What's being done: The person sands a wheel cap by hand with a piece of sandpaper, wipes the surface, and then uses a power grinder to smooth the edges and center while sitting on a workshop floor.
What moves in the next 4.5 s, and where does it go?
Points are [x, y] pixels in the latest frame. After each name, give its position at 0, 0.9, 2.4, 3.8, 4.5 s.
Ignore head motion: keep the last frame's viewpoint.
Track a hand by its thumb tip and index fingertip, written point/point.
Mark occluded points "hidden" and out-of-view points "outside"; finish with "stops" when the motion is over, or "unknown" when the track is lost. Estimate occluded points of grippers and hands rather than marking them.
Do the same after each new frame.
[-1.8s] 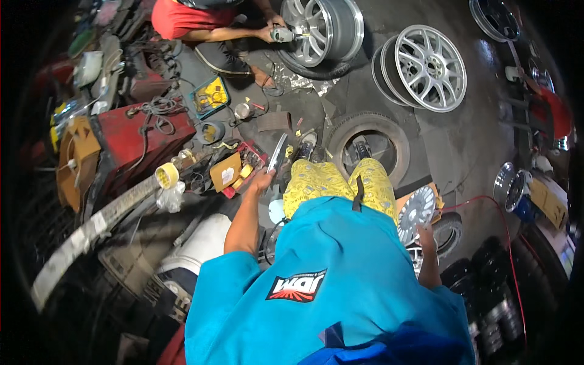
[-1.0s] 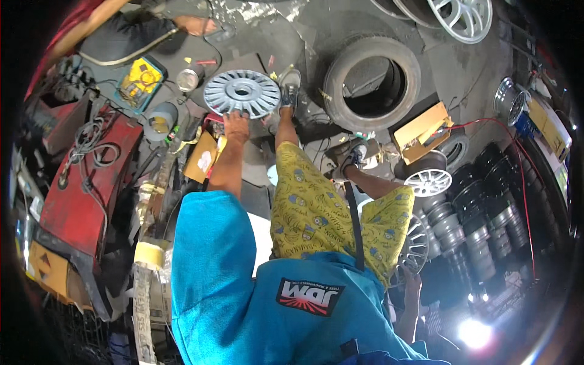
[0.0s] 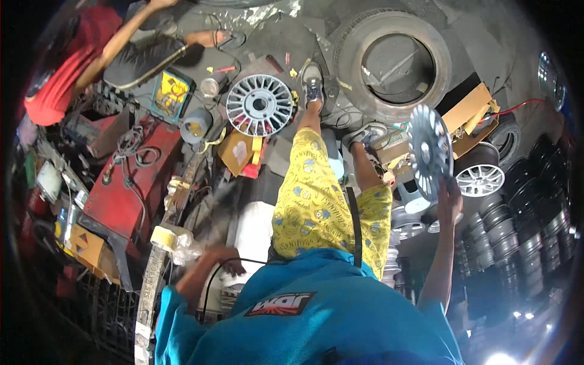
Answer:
silver spoked wheel cap: [429, 152] [387, 109] stops
left hand: [242, 267]/[240, 269] [250, 286]/[246, 284] [374, 130]/[371, 120] [258, 136]/[258, 132] [291, 65]/[288, 66]
right hand: [443, 180]/[445, 178] [385, 133]/[384, 132] [371, 119]/[371, 114] [342, 126]/[344, 121] [345, 128]/[339, 124]

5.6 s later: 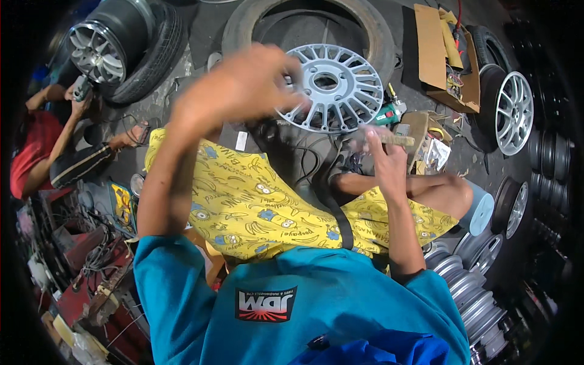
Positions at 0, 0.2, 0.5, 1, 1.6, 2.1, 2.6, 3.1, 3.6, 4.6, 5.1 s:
silver spoked wheel cap: [327, 86] [327, 86] [327, 86] [327, 86] [327, 86] [327, 86] [327, 86] [327, 86] [338, 98] stops
small wooden-handled brush: [391, 140] [374, 117] [341, 98] [349, 91] [340, 98] [378, 97] [393, 89] [374, 107] [370, 128] [387, 96] [417, 116]
left hand: [300, 101]/[289, 84] [224, 59]/[215, 55] [183, 84]/[177, 89] [187, 90]/[184, 95] [221, 76]/[213, 76] [232, 78]/[222, 73] [245, 81]/[235, 76] [271, 103]/[252, 102] [285, 87]/[278, 98] [282, 86]/[277, 97] [281, 84]/[275, 95]
right hand: [365, 137]/[359, 131] [352, 115]/[350, 112] [335, 105]/[336, 103] [341, 94]/[337, 103] [331, 102]/[337, 105] [393, 95]/[384, 96] [385, 89]/[377, 96] [365, 112]/[369, 124] [362, 131]/[356, 145] [374, 90]/[374, 88] [413, 106]/[401, 105]

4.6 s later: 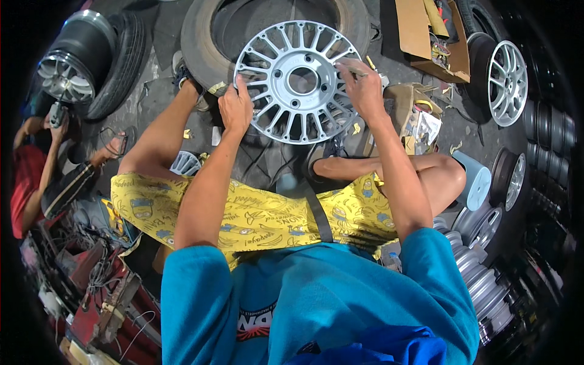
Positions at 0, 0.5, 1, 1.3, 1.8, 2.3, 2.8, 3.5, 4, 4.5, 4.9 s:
small wooden-handled brush: [353, 70] [390, 89] [352, 119] [339, 124] [397, 81] [371, 76] [387, 80] [387, 63] [385, 53] [334, 61] [332, 58]
right hand: [341, 65]/[342, 63] [388, 77]/[376, 77] [338, 115]/[336, 111] [325, 119]/[326, 113] [385, 72]/[380, 73] [361, 69]/[362, 63] [381, 71]/[375, 73] [379, 58]/[372, 56] [373, 48]/[364, 47] [319, 61]/[320, 52] [320, 60]/[318, 55]

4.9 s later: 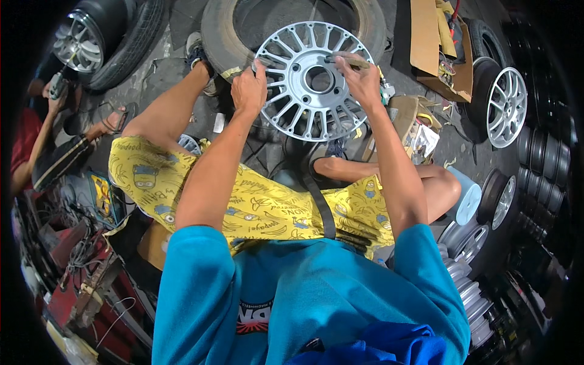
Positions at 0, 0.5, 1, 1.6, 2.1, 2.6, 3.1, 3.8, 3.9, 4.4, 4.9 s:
small wooden-handled brush: [349, 61] [349, 64] [345, 63] [344, 58] [344, 57] [342, 58] [367, 98] [354, 101] [356, 100] [354, 99] [360, 88]
right hand: [337, 61]/[336, 56] [335, 61]/[335, 56] [339, 65]/[333, 55] [337, 61]/[336, 55] [337, 54]/[335, 48] [335, 59]/[334, 53] [354, 95]/[354, 90] [348, 94]/[347, 87] [348, 93]/[345, 86] [357, 102]/[342, 88] [350, 88]/[348, 82]

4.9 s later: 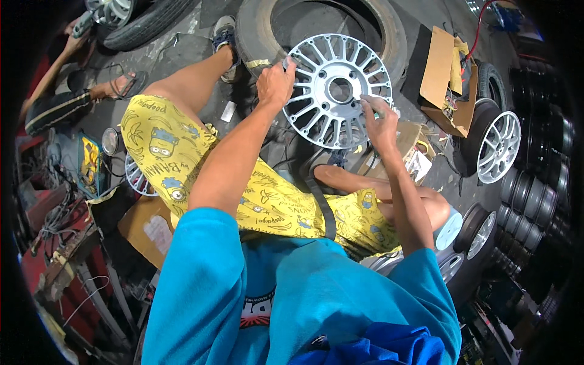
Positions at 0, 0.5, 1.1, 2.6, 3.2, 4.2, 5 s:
small wooden-handled brush: [374, 107] [353, 111] [350, 112] [341, 111] [354, 84] [338, 74] [347, 71]
right hand: [365, 104]/[364, 99] [339, 108]/[339, 104] [338, 109]/[339, 104] [332, 111]/[331, 102] [339, 76]/[337, 74] [328, 73]/[329, 70] [333, 68]/[332, 67]

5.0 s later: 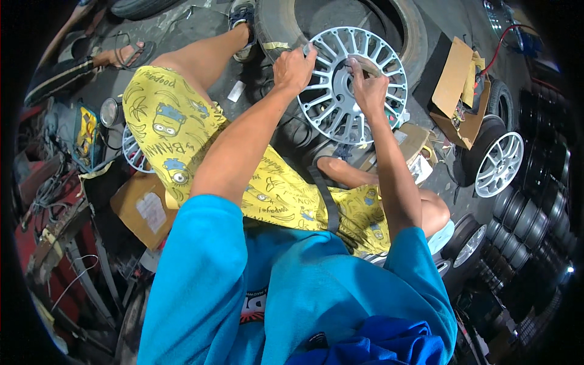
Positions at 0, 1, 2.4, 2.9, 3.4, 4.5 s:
small wooden-handled brush: [367, 67] [420, 85] [304, 144] stops
green and black power grinder: [399, 119] [399, 119] [392, 121] [418, 122] [489, 170] [457, 142]
left hand: [313, 46]/[301, 56] [310, 47]/[298, 54] [311, 57]/[295, 39] [341, 28]/[329, 12] [450, 120]/[442, 96] [437, 104]/[425, 115]
right hand: [352, 61]/[351, 59] [418, 75]/[401, 75] [377, 109]/[372, 114] [405, 107]/[406, 107] [471, 135]/[478, 130] [413, 120]/[433, 112]

